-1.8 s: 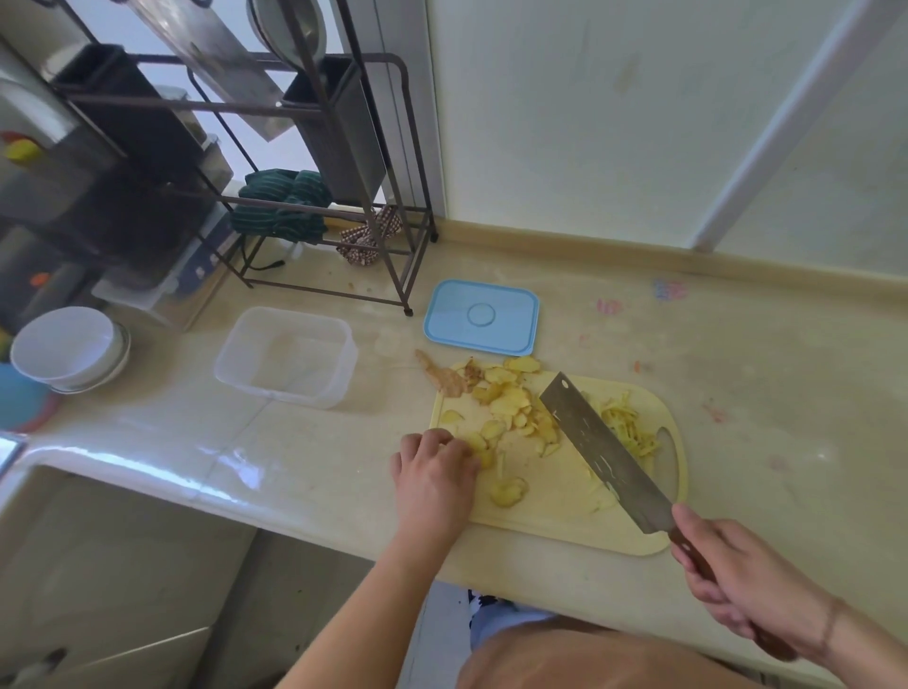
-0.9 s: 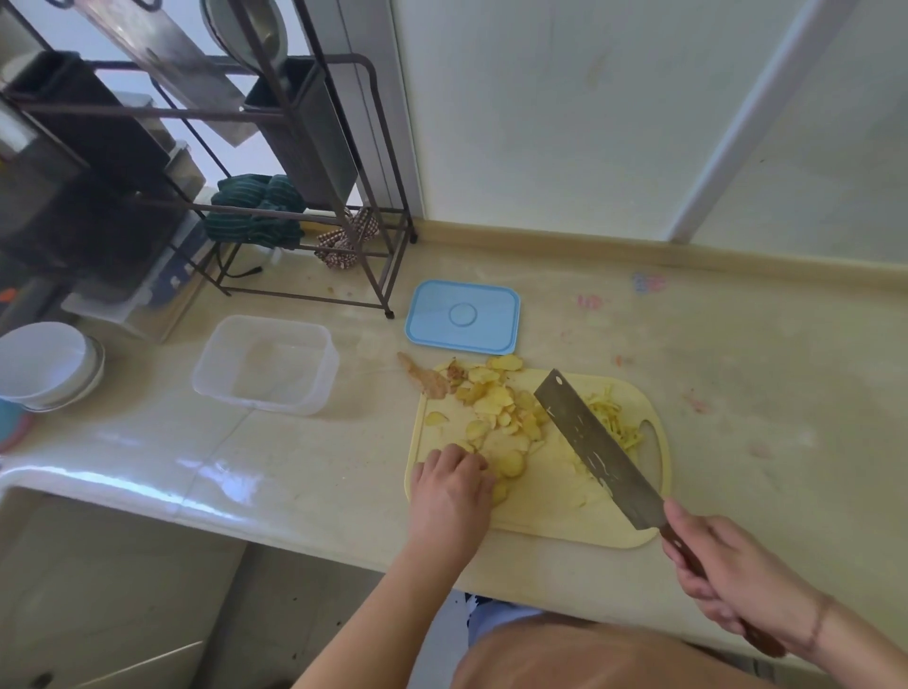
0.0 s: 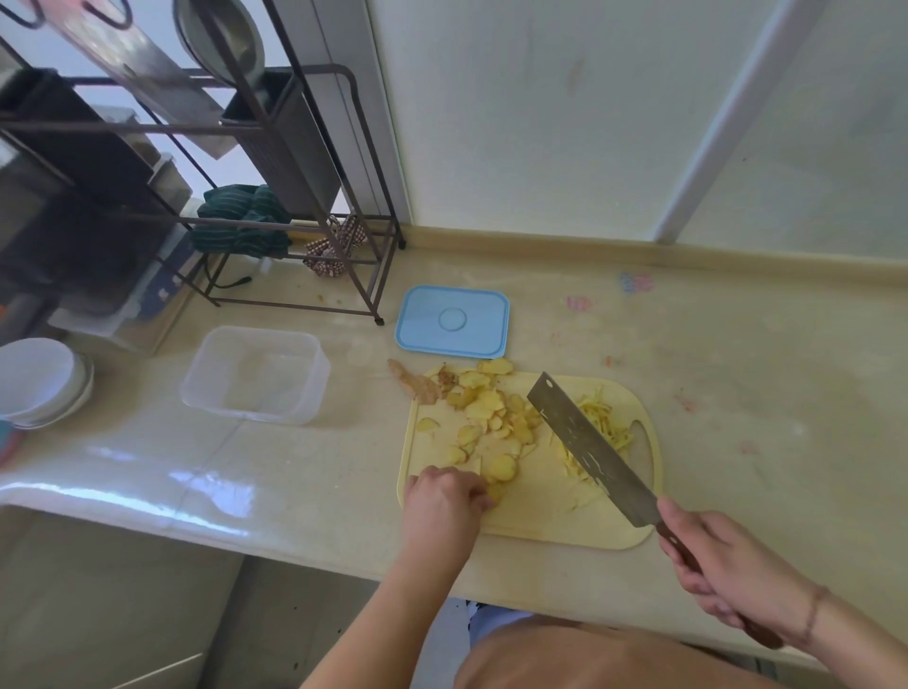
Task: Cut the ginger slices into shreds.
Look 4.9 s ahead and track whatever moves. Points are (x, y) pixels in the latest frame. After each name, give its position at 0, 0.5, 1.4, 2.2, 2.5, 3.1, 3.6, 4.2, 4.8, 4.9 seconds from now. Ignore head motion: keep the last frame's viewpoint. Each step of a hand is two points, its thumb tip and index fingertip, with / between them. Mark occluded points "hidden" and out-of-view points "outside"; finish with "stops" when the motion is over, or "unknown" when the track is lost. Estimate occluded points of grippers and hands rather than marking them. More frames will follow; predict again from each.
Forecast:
cleaver with wooden handle: (611, 470) (604, 471) (615, 472) (649, 464) (636, 463) stops
stack of ginger slices: (491, 494) (491, 494) (515, 506) (519, 509) (520, 505) (509, 506) (488, 503) (488, 505) (503, 462) (503, 461)
left hand: (490, 489)/(488, 488) (486, 481)/(474, 473) (496, 501)/(493, 477) (511, 495)/(503, 486) (516, 522)/(507, 512) (500, 505)/(496, 504) (487, 500)/(462, 505) (488, 514)/(483, 503) (500, 466)/(498, 455) (496, 470)/(494, 462)
right hand: (655, 492)/(679, 555) (646, 496)/(673, 555) (660, 503)/(684, 561) (693, 507)/(708, 565) (682, 503)/(702, 564) stops

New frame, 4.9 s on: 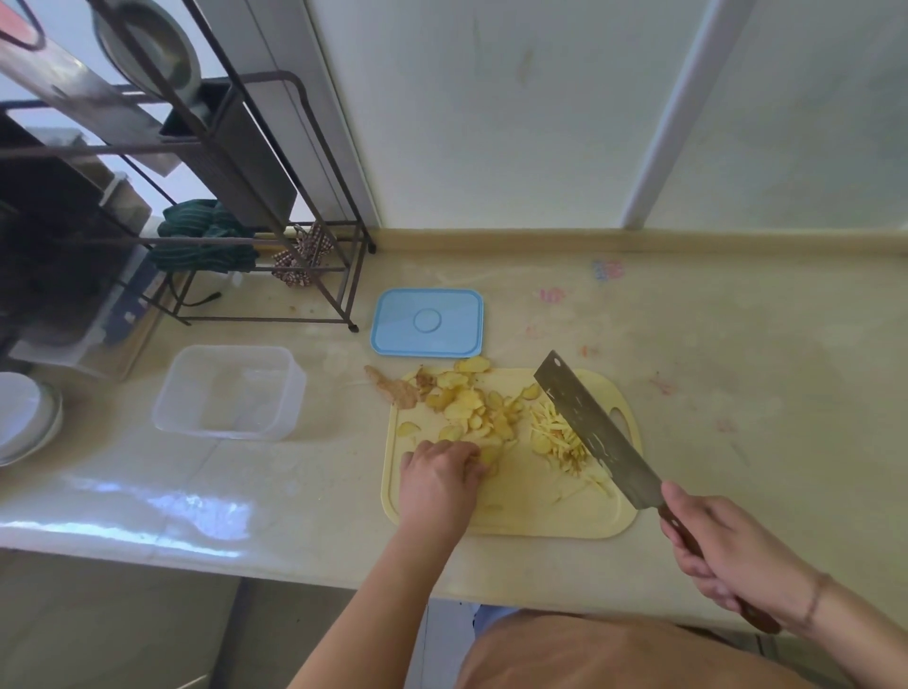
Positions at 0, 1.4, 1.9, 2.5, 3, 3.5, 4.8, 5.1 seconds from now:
cleaver with wooden handle: (614, 452) (618, 446) (628, 449) (611, 455) (614, 461) (640, 454) (598, 463) (550, 515)
stack of ginger slices: (485, 459) hidden (480, 484) (483, 481) (485, 473) (485, 470) (428, 440) (396, 491)
left hand: (479, 469)/(477, 460) (547, 464)/(537, 451) (470, 460)/(474, 446) (473, 472)/(470, 470) (466, 476)/(468, 466) (467, 486)/(460, 462) (429, 450)/(431, 441) (394, 491)/(385, 481)
right hand: (657, 487)/(681, 541) (662, 486)/(682, 539) (674, 486)/(689, 541) (657, 490)/(681, 545) (664, 492)/(691, 544) (706, 486)/(713, 535) (647, 486)/(671, 535) (585, 504)/(634, 546)

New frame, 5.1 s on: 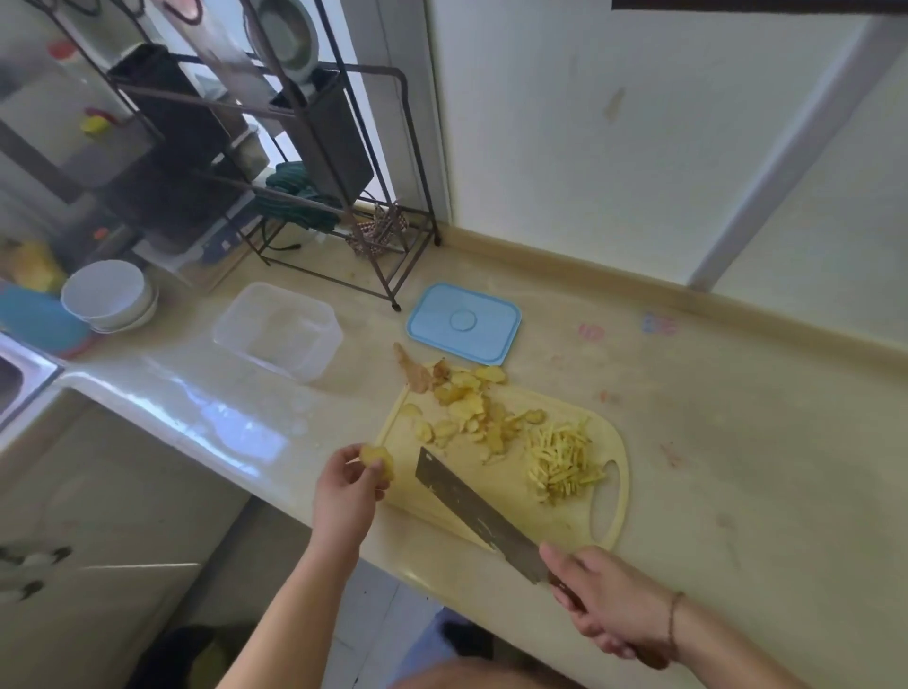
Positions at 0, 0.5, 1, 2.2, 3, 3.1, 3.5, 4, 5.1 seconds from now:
cleaver with wooden handle: (501, 533) (487, 470) (503, 496) (482, 495) (472, 496) (478, 500) (473, 497) stops
stack of ginger slices: (376, 460) (387, 474) (449, 483) (465, 501) stops
left hand: (376, 460)/(372, 449) (391, 471)/(383, 456) (462, 481)/(440, 454) (456, 501)/(454, 491) (452, 495)/(453, 490) (453, 496)/(453, 491) (448, 494)/(452, 495) stops
right hand: (537, 536)/(570, 594) (517, 464)/(545, 513) (533, 524)/(562, 577) (515, 509)/(538, 562) (507, 515)/(547, 573) (510, 515)/(550, 580) (506, 515)/(543, 571) stops

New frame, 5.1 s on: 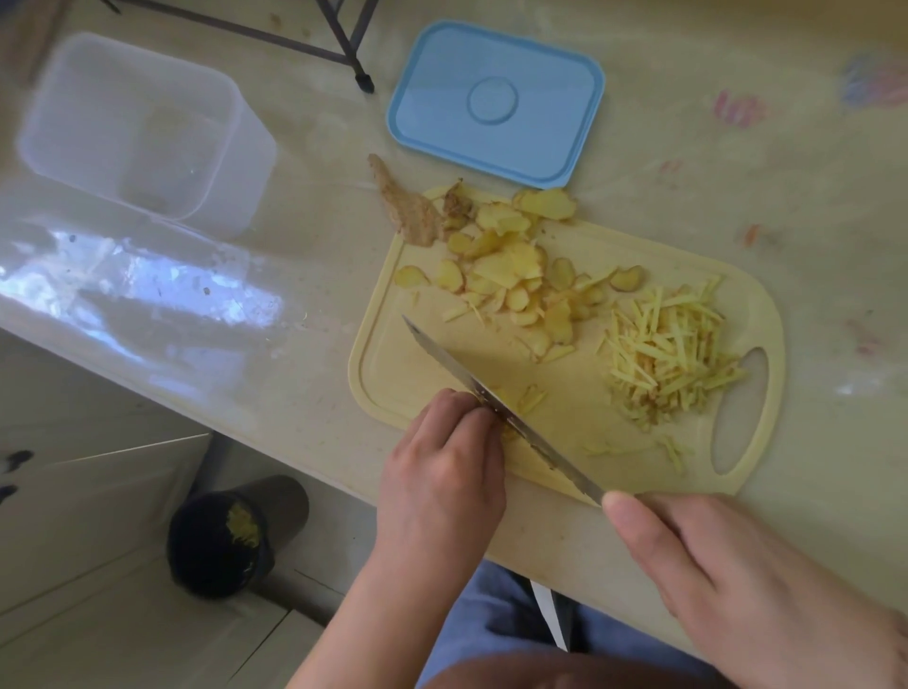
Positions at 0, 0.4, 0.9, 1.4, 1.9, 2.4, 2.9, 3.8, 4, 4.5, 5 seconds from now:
cleaver with wooden handle: (532, 439) (524, 440) (520, 435) (509, 430) (505, 427) (496, 427) (489, 440) (497, 446) (494, 444) (471, 421) (609, 451)
left hand: (478, 421)/(489, 420) (478, 427)/(496, 420) (480, 424)/(498, 417) (480, 431)/(490, 425) (483, 428)/(489, 428) (470, 425)/(480, 419) (473, 431)/(484, 432) (454, 424)/(457, 424) (469, 423)/(469, 426) (469, 433)/(475, 431) (486, 413)/(488, 390)
right hand: (619, 501)/(665, 556) (612, 509)/(640, 551) (601, 505)/(620, 548) (584, 496)/(642, 572) (580, 499)/(633, 569) (570, 498)/(624, 570) (564, 508)/(619, 581) (583, 528)/(599, 571) (577, 523)/(627, 592) (555, 499)/(597, 567) (708, 531)/(715, 602)

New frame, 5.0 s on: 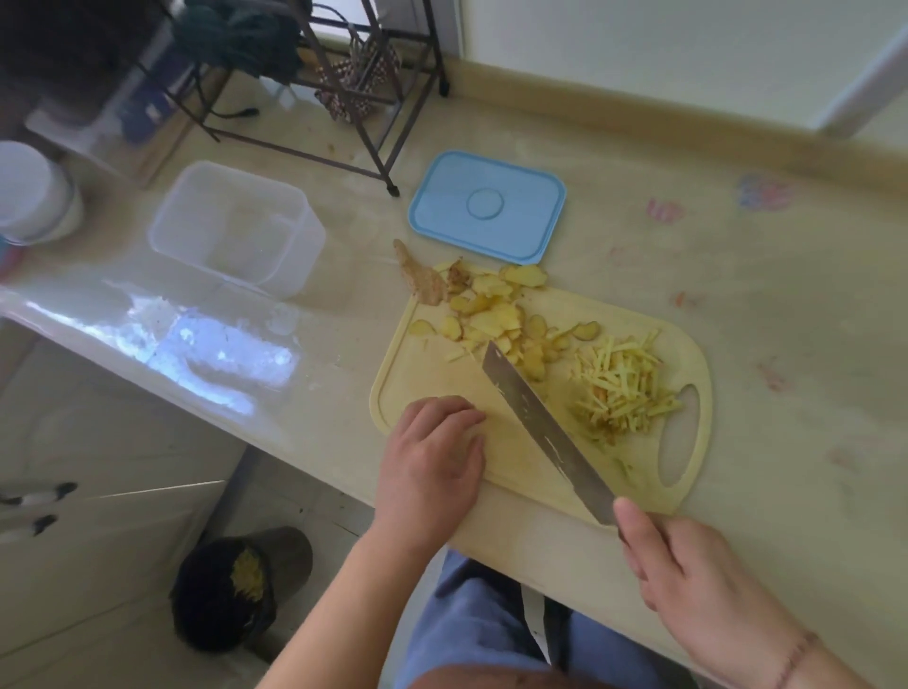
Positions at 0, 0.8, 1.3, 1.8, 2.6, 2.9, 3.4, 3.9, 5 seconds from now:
cleaver with wooden handle: (565, 453) (756, 464) (687, 437) (600, 411) (566, 411) (574, 419) (563, 422) (572, 423) (587, 425)
left hand: (476, 431)/(479, 415) (535, 378)/(571, 351) (525, 382)/(532, 369) (431, 360)/(449, 329) (422, 357)/(433, 338) (450, 357)/(457, 346) (471, 410)/(472, 404) (439, 397)/(442, 384) (446, 335)/(446, 321)
right hand: (626, 500)/(651, 575) (887, 573)/(832, 618) (750, 520)/(743, 602) (632, 493)/(654, 574) (582, 500)/(612, 561) (590, 509)/(612, 570) (583, 505)/(600, 567) (592, 505)/(610, 568) (610, 508)/(616, 571)

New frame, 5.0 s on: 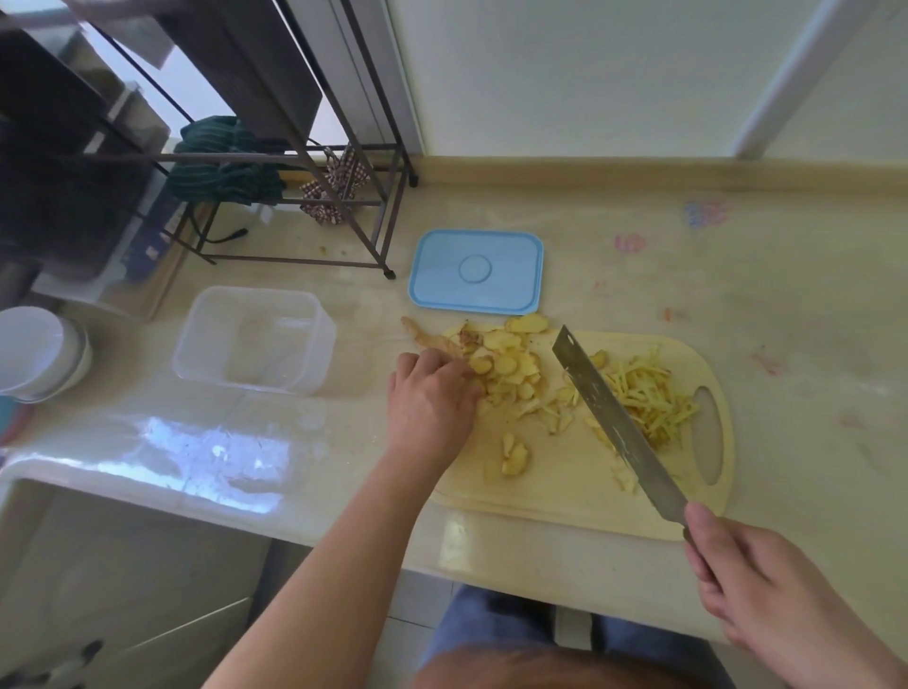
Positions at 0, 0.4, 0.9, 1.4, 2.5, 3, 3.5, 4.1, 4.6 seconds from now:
cleaver with wooden handle: (634, 446) (636, 448) (638, 453) (636, 453) (641, 458) (645, 460) (644, 459) (645, 466) (658, 465)
small bunch of ginger slices: (515, 456) (515, 456) (515, 456) (518, 464) (500, 478) (528, 458) (528, 458) (528, 449) (537, 458)
left hand: (471, 393)/(467, 380) (468, 403)/(476, 372) (484, 439)/(472, 432) (528, 468)/(509, 460) (495, 425)/(481, 417) (518, 447)/(503, 451) (498, 497)/(492, 486) (534, 449)/(521, 447) (533, 451)/(530, 450)
right hand: (686, 516)/(699, 577) (689, 515)/(702, 576) (692, 521)/(700, 580) (690, 524)/(700, 580) (694, 528)/(708, 587) (702, 534)/(714, 589) (699, 531)/(710, 591) (704, 538)/(708, 594) (740, 537)/(732, 589)

